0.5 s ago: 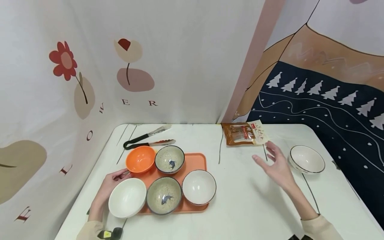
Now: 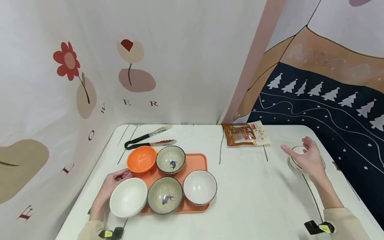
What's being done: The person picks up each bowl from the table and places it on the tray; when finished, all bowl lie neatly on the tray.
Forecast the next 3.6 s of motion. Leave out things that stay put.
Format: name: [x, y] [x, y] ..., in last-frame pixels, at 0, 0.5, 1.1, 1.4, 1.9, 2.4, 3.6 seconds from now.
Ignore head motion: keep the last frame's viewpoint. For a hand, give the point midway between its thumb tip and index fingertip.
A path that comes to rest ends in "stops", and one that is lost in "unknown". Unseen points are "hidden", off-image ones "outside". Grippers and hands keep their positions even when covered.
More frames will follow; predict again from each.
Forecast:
small white bowl with dark rim: [306, 160] [306, 160] [305, 159] [303, 158] [273, 148] [238, 146] [197, 154]
right hand: [291, 141] [305, 152] [304, 159] [301, 158] [270, 147] [234, 144] [192, 153]

